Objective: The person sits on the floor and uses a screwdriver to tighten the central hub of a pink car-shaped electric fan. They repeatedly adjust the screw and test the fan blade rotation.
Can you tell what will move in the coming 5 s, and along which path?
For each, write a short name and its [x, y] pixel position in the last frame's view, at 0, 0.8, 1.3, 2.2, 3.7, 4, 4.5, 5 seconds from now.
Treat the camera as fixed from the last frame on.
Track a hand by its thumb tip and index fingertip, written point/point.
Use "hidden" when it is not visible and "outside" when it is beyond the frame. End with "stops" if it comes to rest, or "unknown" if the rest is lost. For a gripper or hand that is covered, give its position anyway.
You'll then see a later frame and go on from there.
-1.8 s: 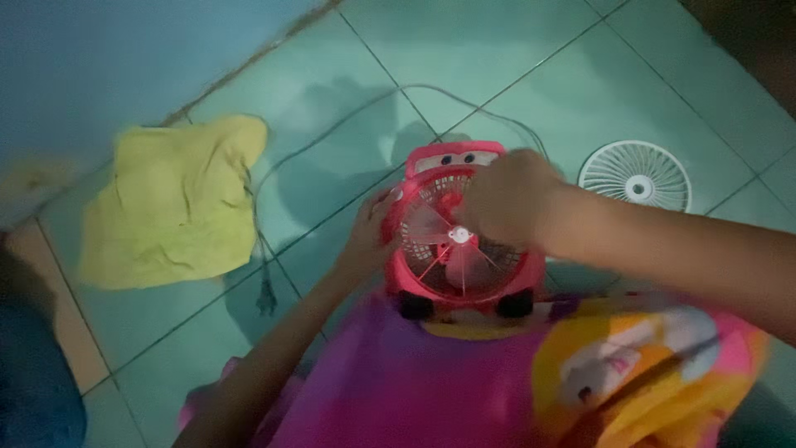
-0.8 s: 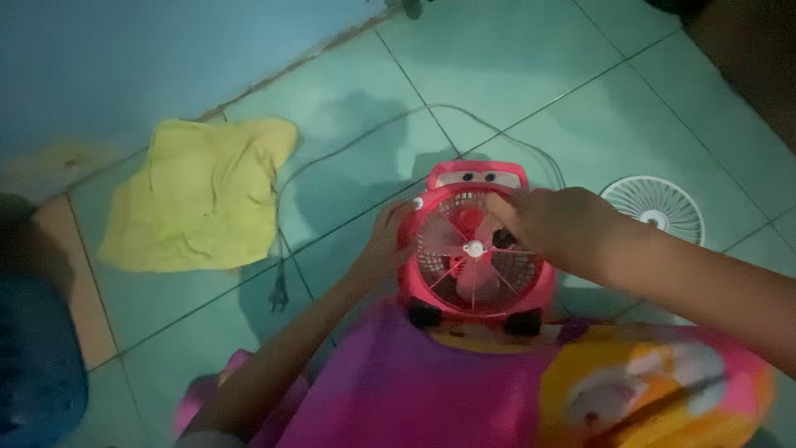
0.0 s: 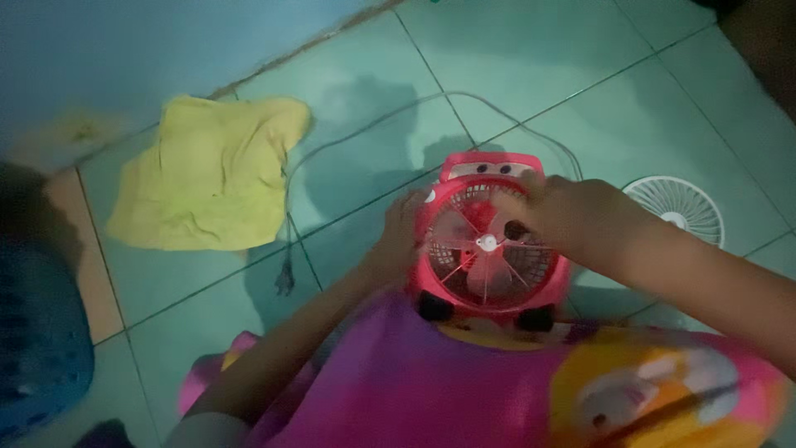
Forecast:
black and yellow screwdriver: [515, 230] [530, 233] [567, 258] [591, 256] [575, 270] stops
small white plastic ring: hidden hidden hidden [633, 271] hidden [641, 266] [559, 281] [526, 289]
left hand: [433, 234]/[423, 189] [433, 235]/[414, 192] [434, 236]/[427, 193] [434, 233]/[420, 194] [425, 222]/[421, 185] [418, 228]/[417, 188] [500, 250]/[507, 209] [536, 307]/[532, 279]
right hand: [530, 235]/[507, 201] [540, 241]/[519, 197] [551, 274]/[551, 256] [572, 255]/[590, 248] [629, 266]/[637, 261] [633, 268]/[643, 268] [571, 292]/[562, 273] [547, 295]/[525, 272]

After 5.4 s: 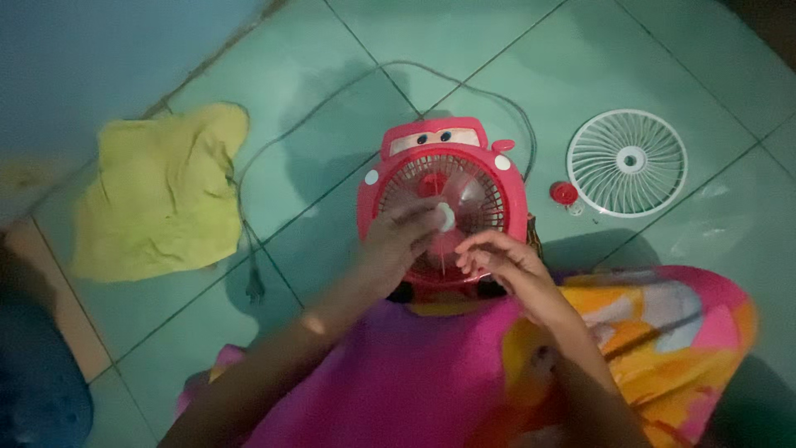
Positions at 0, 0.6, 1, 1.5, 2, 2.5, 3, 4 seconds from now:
small white plastic ring: [444, 218] [444, 235] [557, 186] [559, 173] stops
tiny dark screw: [596, 221] [596, 221] hidden hidden hidden hidden hidden [447, 257]
left hand: [433, 215]/[442, 205] [442, 235]/[442, 217] [432, 228]/[439, 218] [428, 241]/[433, 239] [430, 241]/[437, 244] [438, 240]/[435, 236] [428, 241]/[411, 239] [442, 270]/[450, 250]
right hand: [480, 255]/[463, 249] [454, 252]/[461, 243] [572, 195]/[569, 198] [566, 176]/[573, 175] [573, 174]/[587, 170] [598, 228]/[609, 220] [602, 217]/[605, 214] [459, 257]/[448, 242]

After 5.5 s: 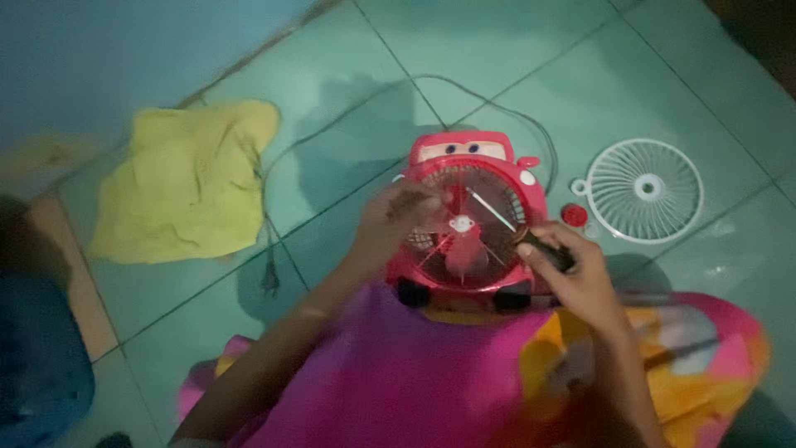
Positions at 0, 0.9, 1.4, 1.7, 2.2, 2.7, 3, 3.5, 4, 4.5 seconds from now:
black and yellow screwdriver: [525, 236] [513, 246] [496, 243] [474, 232] [497, 246] [496, 241] [521, 229] [505, 231] [466, 243] [464, 250]
tiny dark screw: hidden [442, 218] [450, 201] [474, 152] [503, 148] [536, 144] [558, 140] [529, 141] [441, 184] [435, 199]
left hand: [431, 204]/[437, 199] [427, 217]/[434, 212] [431, 199]/[440, 190] [435, 203]/[438, 182] [471, 251]/[458, 210] [454, 227]/[452, 217] [450, 260]/[456, 243] [439, 239]/[442, 219] [424, 187]/[438, 177] [425, 193]/[428, 195]
right hand: [523, 251]/[532, 240] [512, 261]/[514, 246] [500, 248]/[494, 248] [477, 221]/[477, 239] [511, 218]/[511, 224] [513, 218]/[501, 219] [530, 215]/[519, 239] [494, 228]/[490, 242] [459, 254]/[449, 259] [457, 264]/[449, 263]

